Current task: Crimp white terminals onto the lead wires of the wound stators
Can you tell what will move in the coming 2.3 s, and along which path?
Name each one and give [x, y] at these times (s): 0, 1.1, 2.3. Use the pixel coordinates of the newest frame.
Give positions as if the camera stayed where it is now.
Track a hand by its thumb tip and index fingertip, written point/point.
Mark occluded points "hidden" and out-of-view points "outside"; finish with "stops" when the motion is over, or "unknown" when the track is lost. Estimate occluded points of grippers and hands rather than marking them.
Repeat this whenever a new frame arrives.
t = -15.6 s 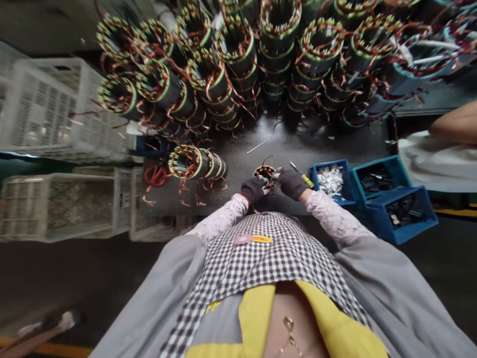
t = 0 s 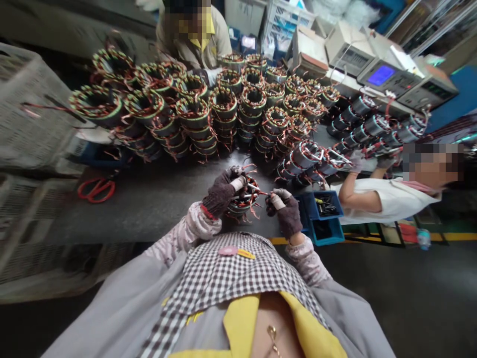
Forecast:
left hand: [251, 180]/[243, 179] [258, 187]/[249, 182] [258, 187]/[248, 181]

